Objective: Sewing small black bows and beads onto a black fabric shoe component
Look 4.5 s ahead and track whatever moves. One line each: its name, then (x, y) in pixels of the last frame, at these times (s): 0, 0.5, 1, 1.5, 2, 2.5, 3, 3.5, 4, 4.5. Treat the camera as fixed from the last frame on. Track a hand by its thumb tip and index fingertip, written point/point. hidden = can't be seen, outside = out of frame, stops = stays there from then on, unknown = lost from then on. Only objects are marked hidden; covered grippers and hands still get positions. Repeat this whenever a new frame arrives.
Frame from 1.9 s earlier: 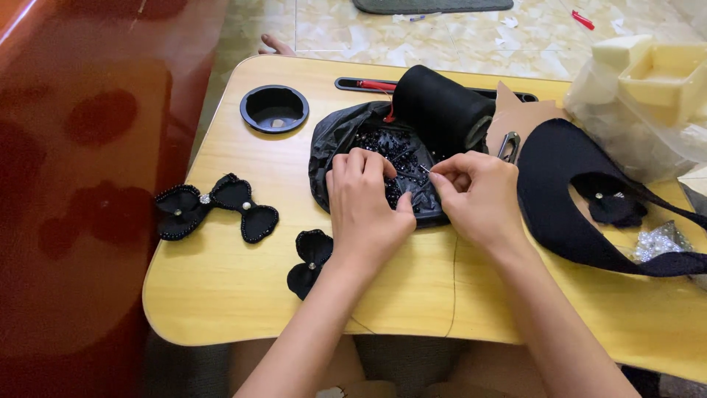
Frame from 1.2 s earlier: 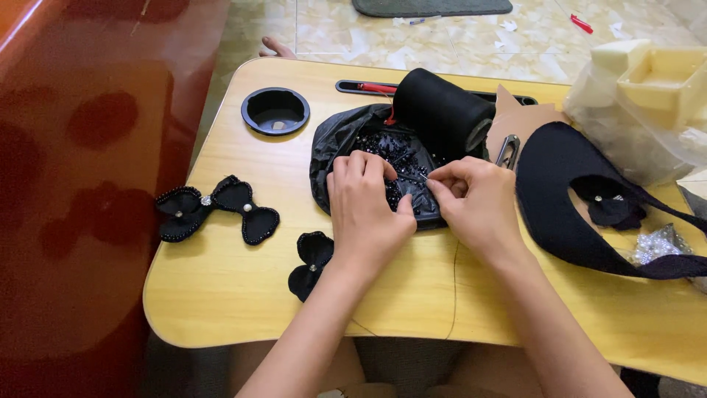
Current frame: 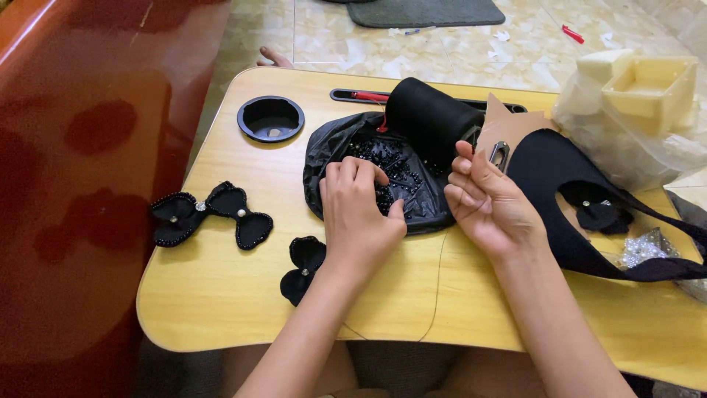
sewing needle with black thread: (474, 144) (474, 145) (425, 178) (423, 182) (423, 181) (415, 183) (420, 174) (410, 182) stops
left hand: (397, 208)/(383, 187) (396, 204)/(383, 187) (420, 181)/(421, 174) (421, 182)/(422, 182) (417, 180)/(418, 181) (412, 179)/(415, 180) (393, 173)/(392, 176) (401, 169)/(402, 165) (405, 173)/(407, 167) (406, 172)/(408, 169)
right hand: (479, 149)/(461, 140) (478, 150)/(460, 142) (429, 179)/(424, 166) (427, 180)/(422, 169) (433, 176)/(426, 170) (422, 187)/(413, 176) (431, 185)/(430, 173) (422, 193)/(420, 184) (420, 192)/(418, 186) (415, 190)/(415, 184)

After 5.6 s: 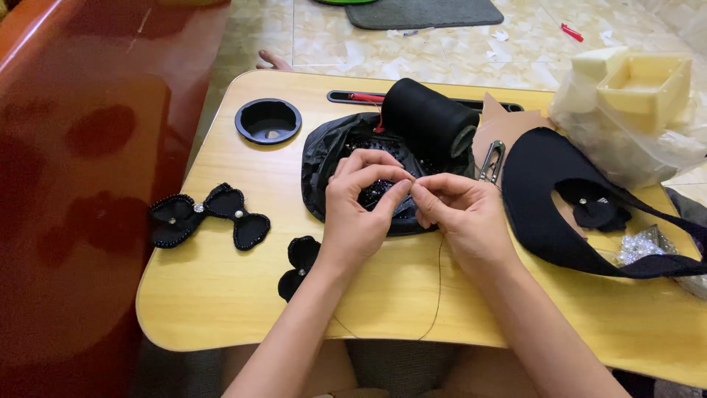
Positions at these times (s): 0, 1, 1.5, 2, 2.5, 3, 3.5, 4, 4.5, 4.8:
sewing needle with black thread: (414, 181) (423, 186) (422, 184) (424, 169) (422, 182) (419, 181) (423, 161) (406, 176) (402, 182) (399, 184)
left hand: (410, 183)/(413, 181) (393, 185)/(384, 189) (392, 188)/(384, 191) (409, 203)/(406, 199) (412, 207)/(410, 206) (406, 200)/(402, 203) (388, 191)/(385, 195) stops
right hand: (413, 189)/(411, 185) (439, 197)/(432, 189) (436, 195)/(432, 187) (437, 181)/(432, 171) (437, 195)/(431, 184) (435, 197)/(429, 184) (428, 175)/(432, 147) (422, 187)/(415, 177) (419, 193)/(412, 182) (413, 192)/(410, 183)

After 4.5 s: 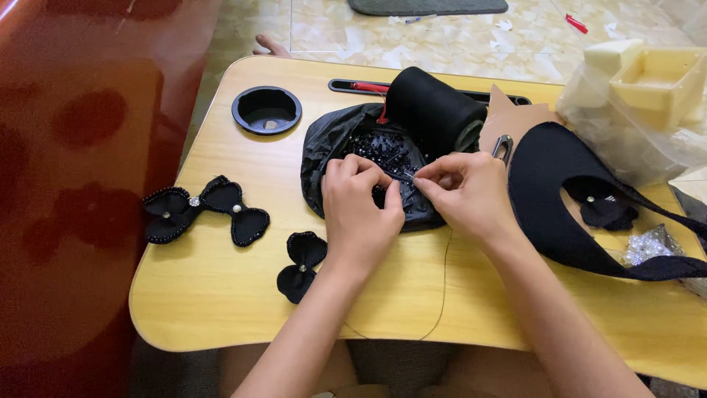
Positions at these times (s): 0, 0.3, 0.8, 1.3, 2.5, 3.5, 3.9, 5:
sewing needle with black thread: (409, 176) (405, 177) (429, 155) (468, 139) (423, 188) (411, 142) (401, 140) (388, 154)
left hand: (395, 187)/(391, 191) (395, 188)/(392, 192) (395, 172)/(396, 178) (383, 160)/(389, 174) (407, 163)/(408, 165) (369, 151)/(362, 150) (391, 158)/(389, 141) (379, 163)/(378, 166)
right hand: (426, 187)/(420, 176) (420, 187)/(417, 177) (437, 164)/(437, 152) (470, 150)/(459, 141) (432, 193)/(426, 187) (417, 155)/(416, 154) (406, 154)/(406, 152) (401, 165)/(397, 159)

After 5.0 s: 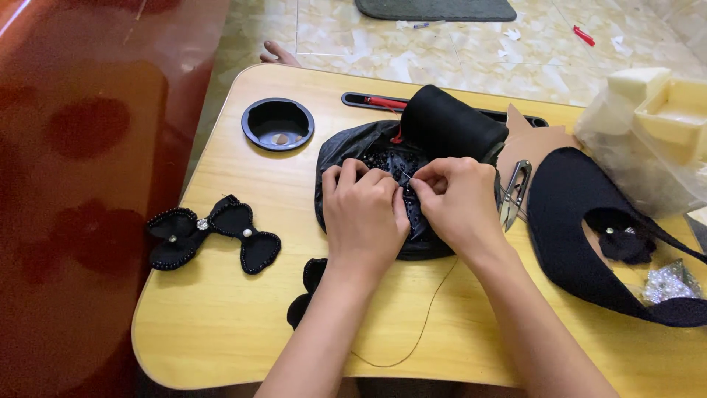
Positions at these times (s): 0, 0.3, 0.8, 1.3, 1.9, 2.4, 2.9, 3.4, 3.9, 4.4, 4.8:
sewing needle with black thread: (407, 176) (404, 173) (421, 181) (430, 180) (417, 173) (417, 172) (408, 174) (408, 173) (405, 160) (475, 138) (512, 147)
left hand: (399, 187)/(396, 189) (401, 188)/(398, 189) (403, 192)/(400, 191) (394, 188)/(391, 188) (391, 184)/(388, 186) (401, 185)/(387, 173) (407, 187)/(406, 186) (408, 188)/(402, 187) (413, 184)/(402, 187) (407, 165)/(398, 167) (477, 112)/(473, 120)
right hand: (420, 188)/(416, 181) (417, 183)/(414, 177) (427, 190)/(430, 180) (441, 192)/(439, 185) (429, 188)/(426, 183) (430, 183)/(426, 179) (423, 185)/(418, 178) (421, 182)/(416, 176) (419, 168)/(415, 161) (478, 158)/(467, 147) (523, 157)/(494, 140)

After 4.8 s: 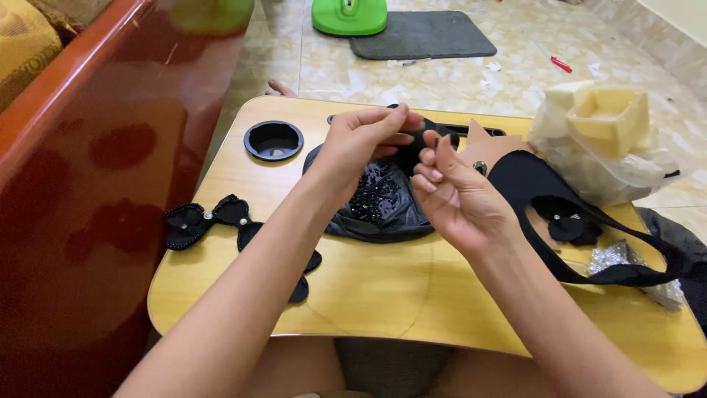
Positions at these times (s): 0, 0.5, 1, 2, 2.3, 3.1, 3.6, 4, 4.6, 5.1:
sewing needle with black thread: (437, 133) (456, 137) (465, 148) (462, 155) (409, 166) (455, 159) (448, 157) (421, 171) (451, 164) (472, 153)
left hand: (407, 108)/(413, 116) (457, 156)/(449, 146) (315, 223)/(313, 222) (282, 250)/(282, 252) (361, 276)/(357, 249) (235, 251)/(243, 244) (263, 282)/(266, 277) (190, 332)/(194, 320) (309, 288)/(317, 255) (395, 256)/(386, 271)
right hand: (445, 139)/(426, 129) (468, 138)/(457, 144) (474, 142)/(469, 150) (470, 158)/(467, 161) (414, 167)/(409, 164) (457, 159)/(452, 161) (451, 160)/(445, 161) (425, 170)/(420, 171) (456, 166)/(448, 165) (480, 150)/(474, 152)

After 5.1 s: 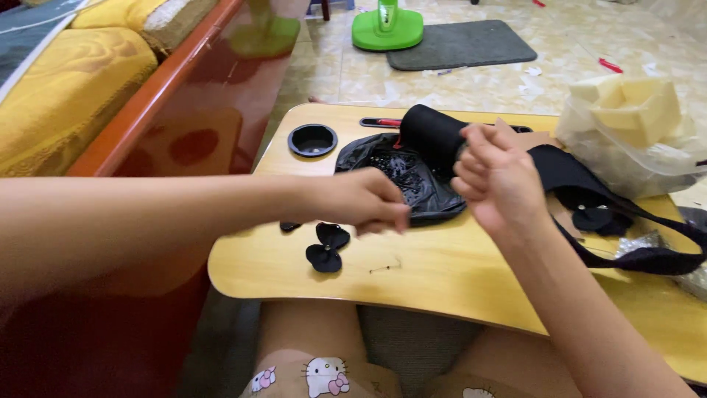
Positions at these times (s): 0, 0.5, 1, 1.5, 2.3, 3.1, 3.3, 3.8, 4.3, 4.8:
sewing needle with black thread: (466, 128) (475, 131) (489, 128) (487, 130) (484, 137) (473, 145) (473, 145) (435, 164) (396, 183) (415, 175)
small black fabric bow: (327, 248) (285, 244) (315, 241) (313, 245) (302, 240) (280, 229) (282, 233) (320, 240) (335, 233) (273, 220)
left hand: (404, 219)/(397, 233) (294, 191)/(291, 213) (300, 194)/(298, 217) (324, 198)/(321, 219) (296, 191)/(295, 214) (284, 189)/(283, 210) (284, 190)/(283, 212) (364, 210)/(357, 225) (339, 196)/(335, 214) (280, 183)/(276, 206)
right hand: (473, 125)/(468, 127) (479, 129)/(473, 135) (493, 127)/(488, 129) (489, 128)/(485, 132) (487, 133)/(483, 139) (473, 144)/(469, 148) (473, 144)/(469, 148) (449, 156)/(451, 133) (396, 189)/(399, 198) (417, 180)/(419, 189)

